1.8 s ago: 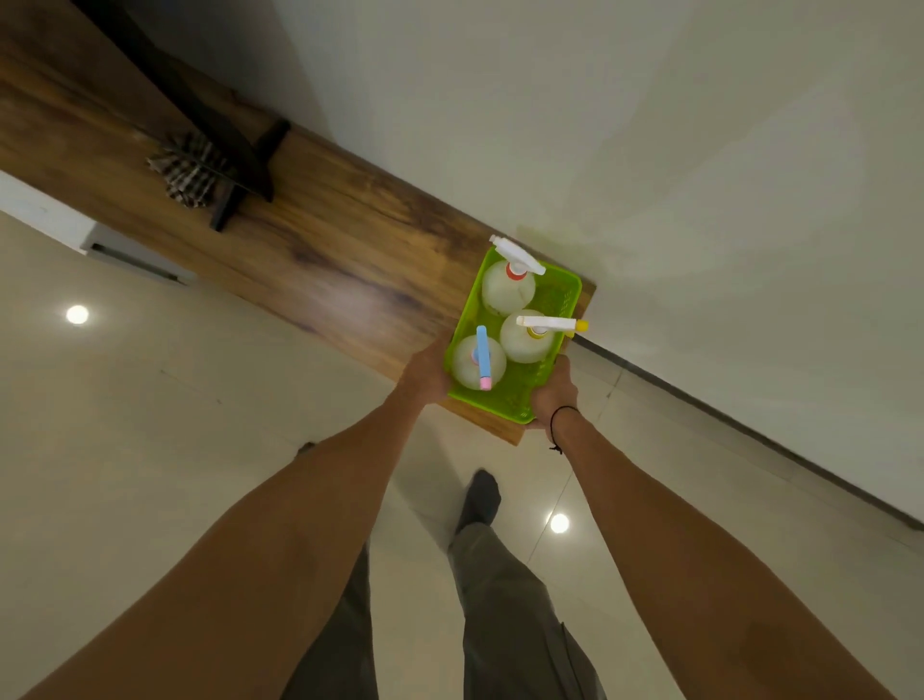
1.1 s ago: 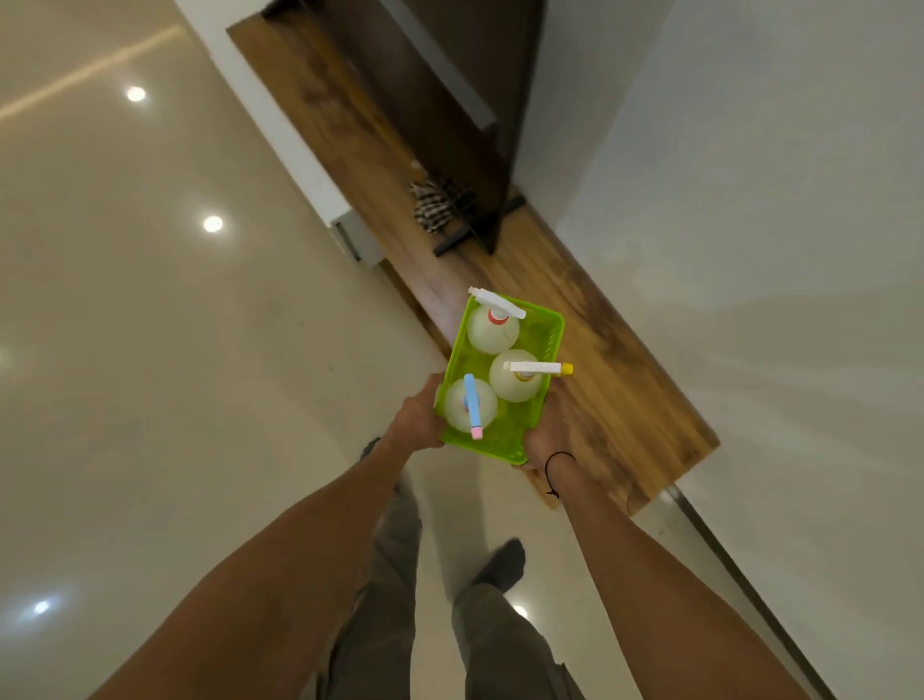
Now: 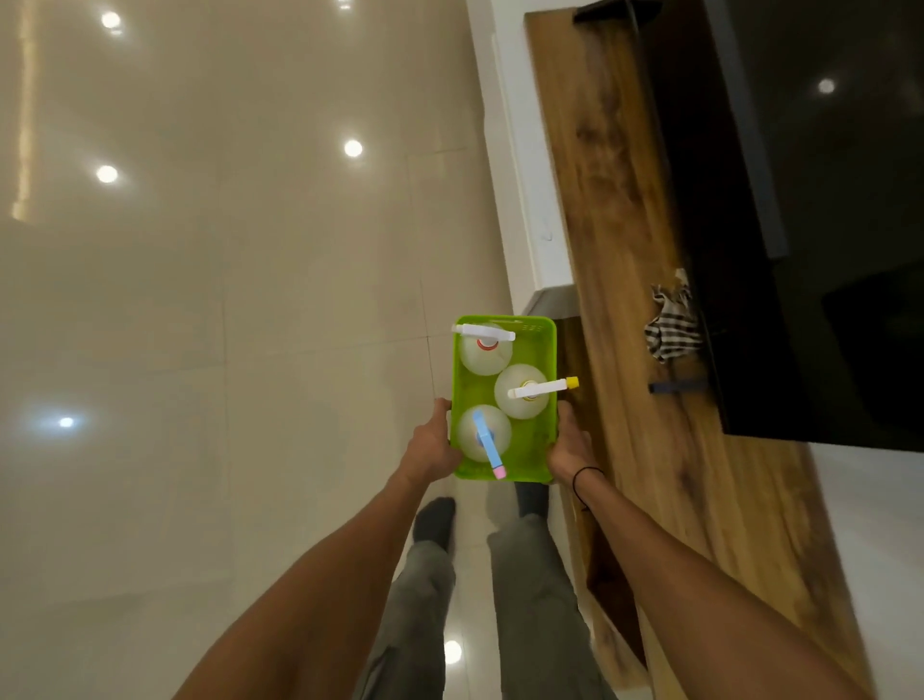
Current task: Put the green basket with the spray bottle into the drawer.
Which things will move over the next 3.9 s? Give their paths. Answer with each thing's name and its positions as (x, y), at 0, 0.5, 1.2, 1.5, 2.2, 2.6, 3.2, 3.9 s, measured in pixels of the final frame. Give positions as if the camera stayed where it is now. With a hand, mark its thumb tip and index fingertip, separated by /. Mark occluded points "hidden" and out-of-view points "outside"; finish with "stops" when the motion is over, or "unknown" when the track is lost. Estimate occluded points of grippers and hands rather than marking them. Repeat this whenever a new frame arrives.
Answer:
green basket with spray bottles: (505, 398) (480, 390) (475, 388) stops
white drawer: (505, 180) (505, 180) (505, 180) (505, 180) (505, 180) (505, 180) (512, 194) (485, 186)
left hand: (458, 451)/(454, 413) (451, 439)/(444, 410) (448, 426)/(446, 402) (449, 430)/(445, 407) (443, 389)/(438, 375) (466, 326)/(468, 313) (504, 296)/(498, 287) (463, 285)/(456, 261)
right hand: (540, 417)/(551, 400) (514, 385)/(509, 403) (506, 398)/(498, 401) (505, 411)/(501, 397) (527, 382)/(526, 377) (533, 322)/(544, 294) (526, 324)/(536, 293) (481, 322)/(468, 304)

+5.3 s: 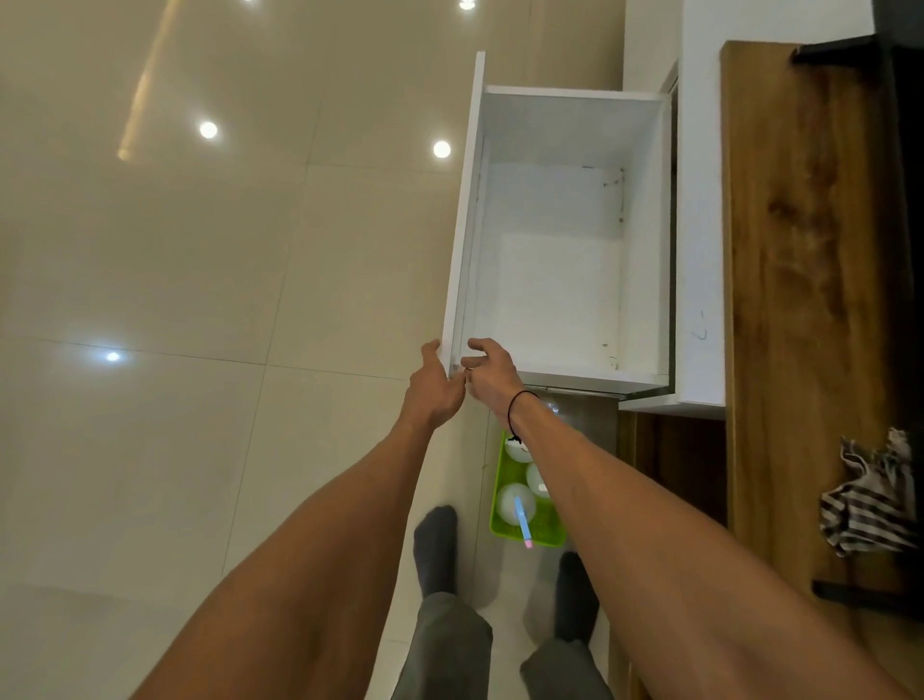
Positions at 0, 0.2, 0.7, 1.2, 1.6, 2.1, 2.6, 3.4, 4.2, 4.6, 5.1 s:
green basket with spray bottles: (528, 491) (528, 491) (528, 491) (528, 491) (535, 483) (544, 491) (574, 515) (582, 349) (586, 197) (565, 210) (562, 220)
white drawer: (560, 238) (558, 240) (551, 259) stops
left hand: (458, 371)/(435, 342) (464, 397)/(435, 372) (509, 457)/(500, 444) (502, 463)/(490, 448) (503, 477)/(497, 449) (503, 479)/(504, 452) (513, 490)/(513, 456) (512, 328)/(517, 294) (531, 206)/(528, 187) (522, 215)/(520, 197) (522, 226)/(521, 207)
right hand: (471, 379)/(468, 348) (516, 383)/(509, 367) (589, 447)/(590, 433) (575, 459)/(573, 458) (570, 472)/(568, 462) (584, 473)/(580, 457) (634, 485)/(623, 460) (649, 325)/(645, 319) (628, 194)/(624, 189) (603, 213)/(602, 206) (598, 223)/(595, 219)

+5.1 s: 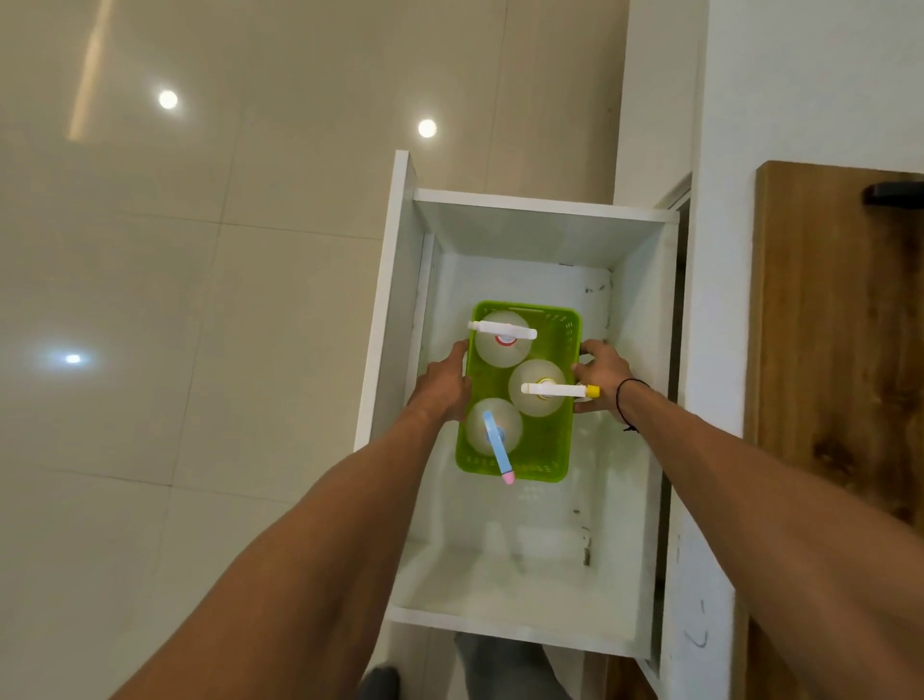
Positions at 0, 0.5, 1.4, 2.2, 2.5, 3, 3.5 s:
green basket with spray bottles: (520, 391) (514, 392) (655, 474) (655, 474) (655, 474) (655, 474) hidden
white drawer: (523, 416) (523, 416) (505, 421) (553, 433) (579, 433) (614, 429) (638, 431)
left hand: (470, 378)/(472, 343) (455, 385)/(445, 368) (381, 456)/(359, 412) (450, 418)/(450, 427) (515, 427)/(500, 439) (623, 444)/(591, 480) (708, 434)/(664, 476)
right hand: (574, 368)/(570, 357) (578, 342)/(570, 363) (531, 445)/(541, 410) (440, 581)/(446, 558) (488, 582)/(497, 568) (590, 596)/(583, 565) (616, 596)/(639, 580)

